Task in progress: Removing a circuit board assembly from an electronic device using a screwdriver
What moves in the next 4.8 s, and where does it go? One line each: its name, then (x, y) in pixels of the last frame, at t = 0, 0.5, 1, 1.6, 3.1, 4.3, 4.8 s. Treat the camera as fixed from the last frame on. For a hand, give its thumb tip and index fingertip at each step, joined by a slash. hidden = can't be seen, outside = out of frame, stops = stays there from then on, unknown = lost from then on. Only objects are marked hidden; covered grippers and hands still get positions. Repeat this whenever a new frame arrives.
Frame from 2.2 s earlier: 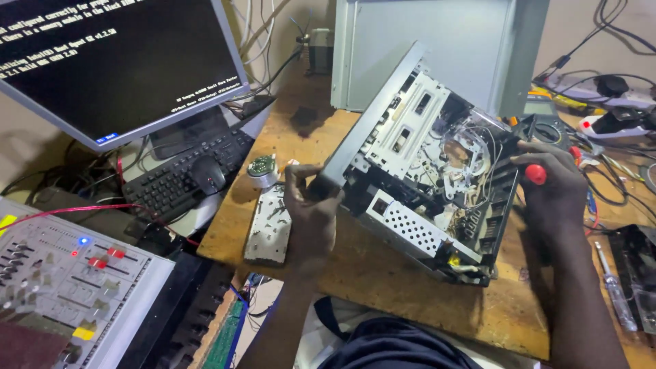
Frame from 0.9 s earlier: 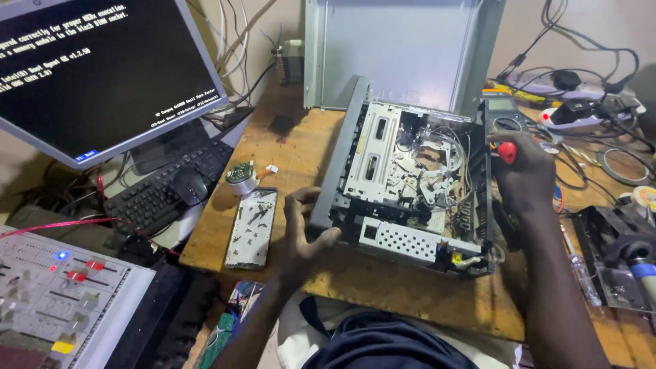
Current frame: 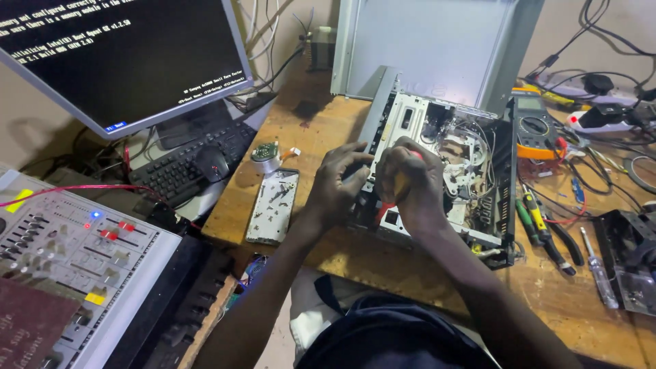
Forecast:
left hand: (369, 168)/(374, 158) (369, 170)/(376, 157) (368, 168)/(376, 157) (367, 169)/(376, 157) (390, 213)/(390, 201) (395, 220)/(381, 199) (383, 217)/(379, 216)
right hand: (395, 155)/(389, 173) (395, 155)/(388, 176) (396, 154)/(388, 174) (385, 171)/(383, 185) (391, 119)/(370, 149) (372, 137)/(356, 155) (373, 147)/(371, 176)

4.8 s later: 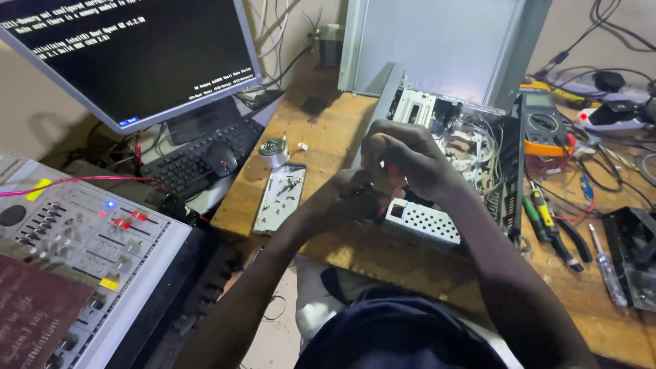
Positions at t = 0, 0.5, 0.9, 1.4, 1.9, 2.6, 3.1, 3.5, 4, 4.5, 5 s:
red and yellow screwdriver: (392, 180) (388, 185) (389, 180) (400, 180) (397, 179) (400, 174) (399, 171) (420, 149) (477, 113) (564, 165) (582, 246)
small screw: hidden hidden hidden hidden hidden hidden hidden (377, 207) (300, 168) (270, 190) hidden
left hand: (387, 204)/(383, 204) (410, 210)/(411, 166) (407, 201)/(413, 145) (391, 206)/(407, 170) (422, 209)/(425, 179) (413, 215)/(403, 192) (409, 215)/(400, 182) (379, 220)/(378, 208) (329, 165)/(331, 160) (284, 197)/(289, 190) (391, 214)/(374, 151)
right hand: (378, 134)/(376, 163) (395, 173)/(380, 159) (392, 175)/(372, 158) (419, 154)/(398, 156) (394, 168)/(414, 157) (400, 175)/(389, 135) (391, 189)/(391, 128) (413, 156)/(434, 91) (465, 108)/(515, 50) (575, 108)/(575, 87) (453, 251)/(444, 210)

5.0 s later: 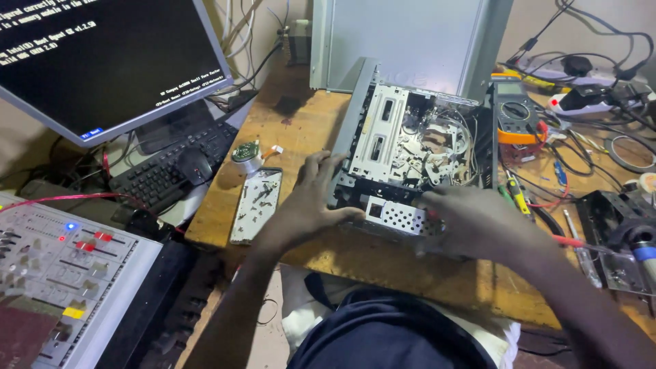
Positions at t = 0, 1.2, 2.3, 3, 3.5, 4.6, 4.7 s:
red and yellow screwdriver: (559, 240) (540, 206) (494, 223) (506, 228) (495, 228) (501, 235) (503, 235)
circuit board module in perforated metal shield: (400, 216) (442, 171) (481, 156) (531, 151) (556, 152) (504, 157) (478, 158)
left hand: (367, 219)/(348, 154) (448, 198)/(443, 170) (493, 178)/(483, 142) (536, 179)/(514, 140) (541, 186)/(526, 135) (504, 186)/(485, 146) (484, 180)/(469, 128)
right hand: (433, 251)/(423, 210) (503, 215)/(500, 211) (470, 226)/(488, 229) (474, 224)/(491, 238) (480, 231)/(497, 239) (468, 222)/(480, 222) (468, 222)/(478, 223)

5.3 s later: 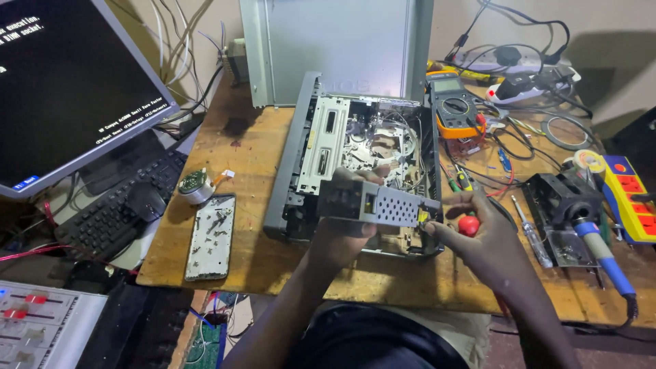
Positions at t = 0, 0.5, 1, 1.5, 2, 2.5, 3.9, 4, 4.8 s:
red and yellow screwdriver: (469, 228) (468, 213) (466, 210) (455, 234) (444, 233) (448, 233) (469, 260) (471, 262) (476, 266)
circuit board module in perforated metal shield: (379, 203) (377, 213) (382, 235) (383, 248) (380, 253) (387, 258) (384, 257) (384, 260) (387, 242)
left hand: (379, 232)/(358, 185) (361, 235)/(359, 187) (334, 236)/(384, 214) (422, 241)/(401, 219) (423, 217)/(424, 213) (426, 219)/(427, 213) (425, 204)/(426, 216) (430, 201)/(436, 218) (389, 183)/(427, 201)
right hand: (429, 226)/(447, 206) (436, 208)/(436, 191) (436, 204)/(436, 187) (424, 236)/(421, 218) (414, 232)/(429, 229) (420, 233)/(434, 230) (428, 235)/(423, 234) (429, 235)/(426, 238) (445, 225)/(434, 221)

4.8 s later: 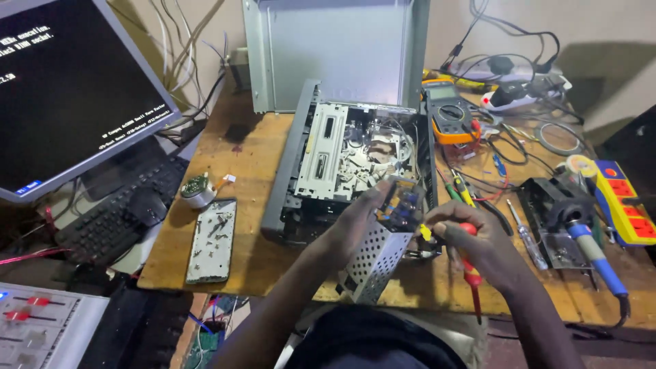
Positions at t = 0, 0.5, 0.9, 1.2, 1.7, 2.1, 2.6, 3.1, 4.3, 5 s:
red and yellow screwdriver: (469, 264) (473, 239) (436, 208) (419, 227) (420, 215) (425, 217) hidden hidden (448, 231) (450, 235)
circuit board module in perforated metal shield: (383, 241) (381, 211) (369, 193) (358, 183) (366, 165) (367, 160) (369, 147) (363, 146) (399, 152) (405, 153)
left hand: (385, 184)/(422, 202) (354, 157)/(408, 163) (336, 141)/(394, 141) (310, 133)/(367, 119) (325, 110)/(361, 110) (323, 107)/(357, 113) (362, 122)/(358, 89) (360, 124)/(340, 83) (390, 163)/(360, 97) (396, 159)/(372, 116)
right hand: (440, 225)/(429, 222) (437, 191)/(434, 189) (398, 205)/(402, 188) (379, 248)/(380, 209) (380, 229)/(392, 177) (390, 214)/(397, 179) (404, 198)/(393, 171) (400, 190)/(387, 173) (418, 185)/(409, 165) (422, 173)/(410, 183)

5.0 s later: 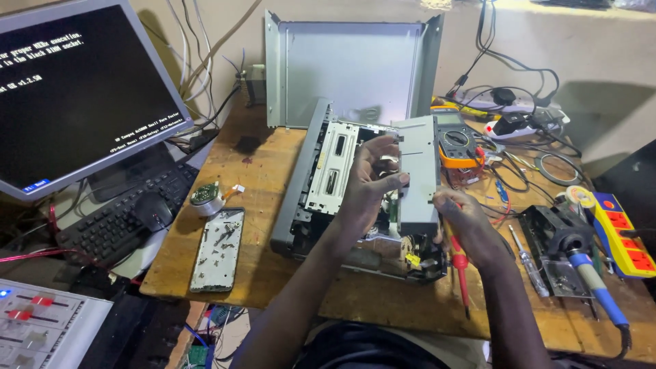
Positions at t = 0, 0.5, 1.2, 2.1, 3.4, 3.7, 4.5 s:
red and yellow screwdriver: (459, 256) (461, 255) (462, 257) (460, 258) (451, 250) (447, 247) (450, 254)
circuit board module in perforated metal shield: (418, 174) (429, 173) (431, 174) (431, 175) (443, 154) (448, 148) (451, 155)
left hand: (411, 180)/(388, 138) (410, 187)/(395, 142) (411, 188)/(402, 146) (411, 191)/(402, 148) (396, 211)/(414, 167) (398, 216)/(410, 165) (407, 213)/(410, 171)
right hand: (434, 195)/(421, 204) (437, 211)/(419, 195) (436, 204)/(420, 195) (437, 204)/(419, 195) (435, 192)/(441, 192) (429, 196)/(442, 192) (435, 191)/(446, 192)

